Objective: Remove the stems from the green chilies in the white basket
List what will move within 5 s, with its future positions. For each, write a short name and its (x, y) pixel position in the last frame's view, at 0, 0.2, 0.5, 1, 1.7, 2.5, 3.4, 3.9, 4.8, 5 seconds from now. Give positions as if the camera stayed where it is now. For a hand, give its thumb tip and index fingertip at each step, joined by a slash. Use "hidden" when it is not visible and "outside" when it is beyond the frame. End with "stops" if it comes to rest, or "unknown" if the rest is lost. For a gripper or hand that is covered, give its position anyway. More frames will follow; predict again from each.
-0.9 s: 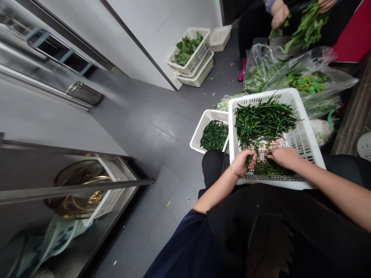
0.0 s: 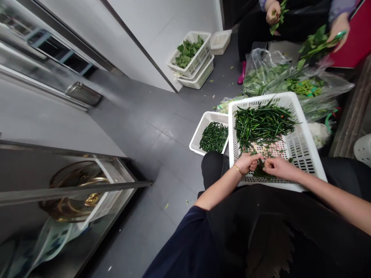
handful of green chilies: (255, 163) (254, 155) (243, 149) (254, 160) (248, 156) (242, 152) (250, 163) (255, 165) (247, 165) (248, 160)
left hand: (263, 154)/(259, 160) (263, 156)/(258, 158) (250, 146)/(249, 152) (261, 150)/(260, 154) unknown
right hand: (265, 168)/(272, 170) (261, 166)/(266, 170) (255, 149)/(260, 152) (263, 161)/(268, 165) (259, 156)/(262, 159) (248, 149)/(251, 150) (258, 147)/(262, 143) (263, 165)/(267, 168) (248, 147)/(252, 146) (253, 152)/(255, 151)

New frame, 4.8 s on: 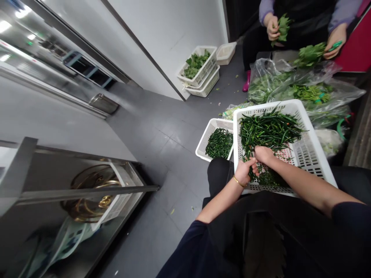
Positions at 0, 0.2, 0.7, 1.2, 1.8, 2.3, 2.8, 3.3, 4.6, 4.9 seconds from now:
handful of green chilies: (252, 171) (253, 167) (254, 169) (256, 161) (253, 162) (259, 159) (262, 163) (262, 161) (255, 167) (258, 168)
left hand: (257, 158)/(255, 161) (258, 158)/(254, 158) (259, 157)/(255, 161) (257, 150)/(255, 153) (256, 151)/(254, 153) (269, 163)/(266, 164) (273, 168)/(272, 167) (272, 166)/(269, 168) (262, 158)/(261, 160) (264, 157)/(261, 159)
right hand: (253, 153)/(258, 152) (258, 158)/(260, 158) (262, 168)/(265, 173) (267, 161)/(265, 163) (260, 142)/(263, 145) (266, 158)/(267, 159) (271, 160)/(274, 165) (270, 163)/(275, 166) (272, 152)/(270, 150) (265, 164)/(265, 165)

